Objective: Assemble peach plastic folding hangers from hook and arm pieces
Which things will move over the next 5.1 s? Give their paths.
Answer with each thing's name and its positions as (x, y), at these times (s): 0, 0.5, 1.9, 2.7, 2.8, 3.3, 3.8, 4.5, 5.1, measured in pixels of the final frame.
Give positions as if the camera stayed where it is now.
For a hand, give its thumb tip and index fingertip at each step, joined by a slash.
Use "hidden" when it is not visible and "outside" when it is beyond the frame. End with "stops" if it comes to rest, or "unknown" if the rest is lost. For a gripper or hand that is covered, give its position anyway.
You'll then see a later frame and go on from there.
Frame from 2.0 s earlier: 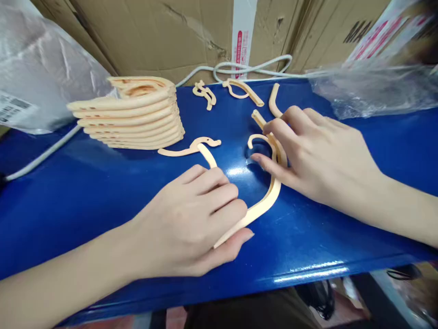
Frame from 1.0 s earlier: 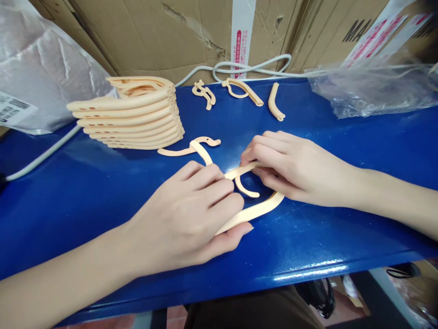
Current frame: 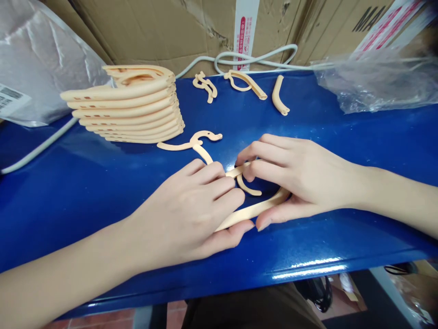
peach folding hanger: (268, 187) (267, 183) (255, 173) (262, 176) (262, 176) (258, 180) (262, 173) (266, 167) (263, 141)
left hand: (247, 215)/(226, 213) (241, 206)/(226, 203) (241, 204)/(225, 208) (249, 212)/(228, 212) (249, 214)/(227, 212) (248, 213)/(230, 209) (247, 207)/(225, 206) (237, 202)/(231, 199) (221, 178)/(216, 181)
right hand: (253, 229)/(250, 186) (250, 222)/(249, 179) (249, 211)/(256, 199) (249, 209)/(250, 192) (250, 211)/(250, 193) (252, 209)/(256, 206) (252, 197)/(254, 191) (260, 169)/(248, 172) (253, 174)/(251, 169)

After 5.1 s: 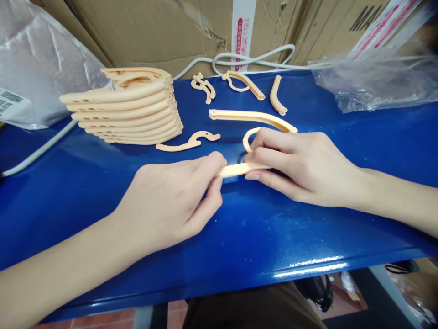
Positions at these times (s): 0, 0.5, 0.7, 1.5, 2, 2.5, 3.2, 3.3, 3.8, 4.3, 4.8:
peach folding hanger: (260, 142) (264, 140) (265, 148) (257, 157) (257, 158) (261, 146) (267, 132) (266, 132) (278, 126) (288, 107) (258, 156)
peach hook piece with hole: hidden (208, 180) hidden hidden hidden hidden hidden hidden (215, 207) (217, 201) (222, 198)
left hand: (218, 179)/(214, 182) (221, 176)/(202, 186) (228, 193)/(213, 199) (212, 196)/(208, 212) (214, 194)/(213, 207) (211, 194)/(208, 209) (216, 200)/(208, 215) (216, 202)/(208, 217) (229, 211)/(216, 229) (233, 201)/(230, 210) (223, 200)/(227, 211)
right hand: (251, 175)/(249, 169) (253, 170)/(252, 164) (249, 186)/(258, 172) (253, 196)/(259, 180) (250, 192)/(256, 177) (250, 182)/(256, 174) (247, 180)/(256, 170) (247, 177)/(255, 169) (253, 179)/(263, 171) (253, 184)/(254, 168) (239, 209)/(253, 189)

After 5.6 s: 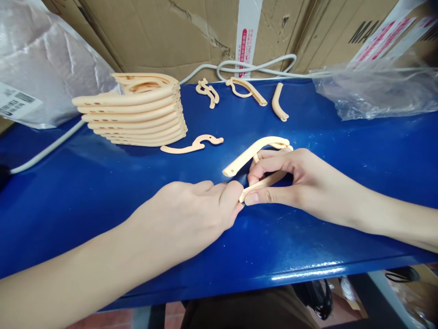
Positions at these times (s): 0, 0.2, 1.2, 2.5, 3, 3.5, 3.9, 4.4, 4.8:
peach hook piece with hole: (232, 196) (234, 195) (235, 187) (237, 189) (234, 186) (235, 195) (230, 192) hidden hidden
left hand: (238, 197)/(223, 213) (234, 193)/(221, 206) (229, 189)/(226, 205) (233, 191)/(228, 209) (231, 188)/(228, 204) (247, 210)/(227, 202) (245, 207)/(222, 195) (237, 201)/(216, 200) (241, 196)/(220, 193)
right hand: (240, 205)/(254, 199) (240, 199)/(255, 196) (247, 198)/(255, 189) (244, 205)/(257, 192) (242, 202)/(259, 190) (241, 203)/(255, 194) (245, 198)/(253, 192) (244, 201)/(250, 195) (244, 199)/(254, 193)

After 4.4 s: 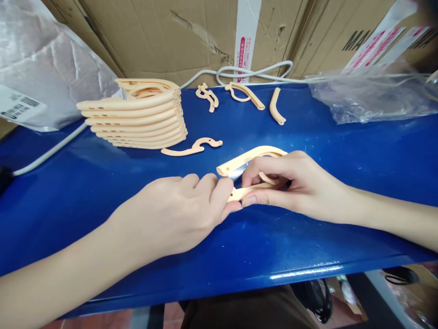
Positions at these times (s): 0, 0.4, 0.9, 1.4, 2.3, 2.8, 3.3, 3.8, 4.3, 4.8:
peach folding hanger: (259, 170) (261, 169) (258, 169) (258, 171) (259, 169) (267, 175) (274, 192) (277, 179) (278, 182) (275, 184)
peach hook piece with hole: hidden hidden hidden hidden hidden hidden (166, 200) (222, 168) (237, 178) (238, 191)
left hand: (235, 202)/(214, 201) (239, 197)/(218, 194) (234, 200)/(216, 203) (234, 199)/(215, 205) (238, 204)/(228, 197) (242, 231)/(220, 232) (223, 239)/(227, 249) (233, 200)/(240, 210) (230, 204)/(233, 217) (229, 216)/(238, 219)
right hand: (241, 201)/(248, 196) (242, 199)/(252, 194) (245, 205)/(251, 198) (243, 209)/(257, 201) (246, 198)/(249, 184) (254, 191)/(248, 189) (267, 169)/(228, 148) (259, 153)/(244, 134) (259, 151)/(246, 152) (255, 159)/(245, 165)

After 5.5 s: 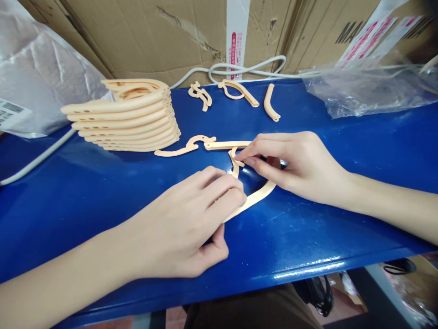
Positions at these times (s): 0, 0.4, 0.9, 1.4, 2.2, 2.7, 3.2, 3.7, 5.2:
peach folding hanger: (264, 178) (257, 172) (254, 170) (251, 168) (242, 170) (241, 170) (262, 186) (266, 184) (226, 119)
peach hook piece with hole: (186, 147) (186, 147) (186, 147) (187, 141) (193, 131) stops
peach hook piece with hole: (235, 174) (232, 192) (232, 163) (224, 177) hidden hidden hidden hidden (210, 199)
left hand: (221, 217)/(239, 213) (231, 212)/(238, 184) (217, 202)/(243, 193) (230, 196)/(229, 177) (222, 197)/(233, 195) (221, 193)/(229, 191) (227, 201)/(212, 204) (228, 195)/(209, 205) (216, 166)/(233, 170)
right hand: (251, 160)/(236, 165) (251, 162)/(235, 165) (250, 164)/(234, 167) (246, 165)/(234, 163) (245, 167)/(237, 167) (242, 182)/(244, 181) (245, 193)/(254, 191) (261, 191)/(276, 185) (244, 159)/(255, 156)

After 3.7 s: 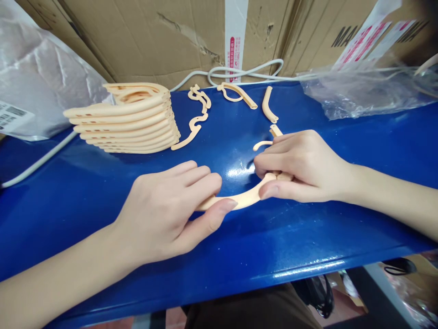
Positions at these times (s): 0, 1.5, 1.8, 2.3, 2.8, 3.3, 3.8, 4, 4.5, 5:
peach folding hanger: (264, 185) (224, 122) (226, 114) (216, 110) (217, 120) (218, 121) (221, 151) (220, 164) (210, 160) (207, 146)
peach hook piece with hole: hidden (209, 199) (197, 193) (187, 190) (181, 190) (181, 190) (192, 229) (203, 265) (193, 261) (193, 224)
left hand: (226, 196)/(208, 206) (215, 168)/(231, 171) (214, 157)/(226, 157) (213, 143)/(223, 162) (207, 140)/(218, 147) (206, 137)/(218, 150) (228, 160)/(228, 174) (235, 171)/(226, 185) (225, 161)/(218, 166) (214, 151)/(220, 160)
right hand: (258, 192)/(274, 186) (242, 161)/(253, 158) (242, 170)/(246, 158) (255, 124)/(253, 135) (259, 125)/(259, 125) (262, 118)/(249, 120) (265, 137)/(245, 141) (254, 159)/(232, 150) (245, 166)/(232, 140) (253, 132)/(248, 126)

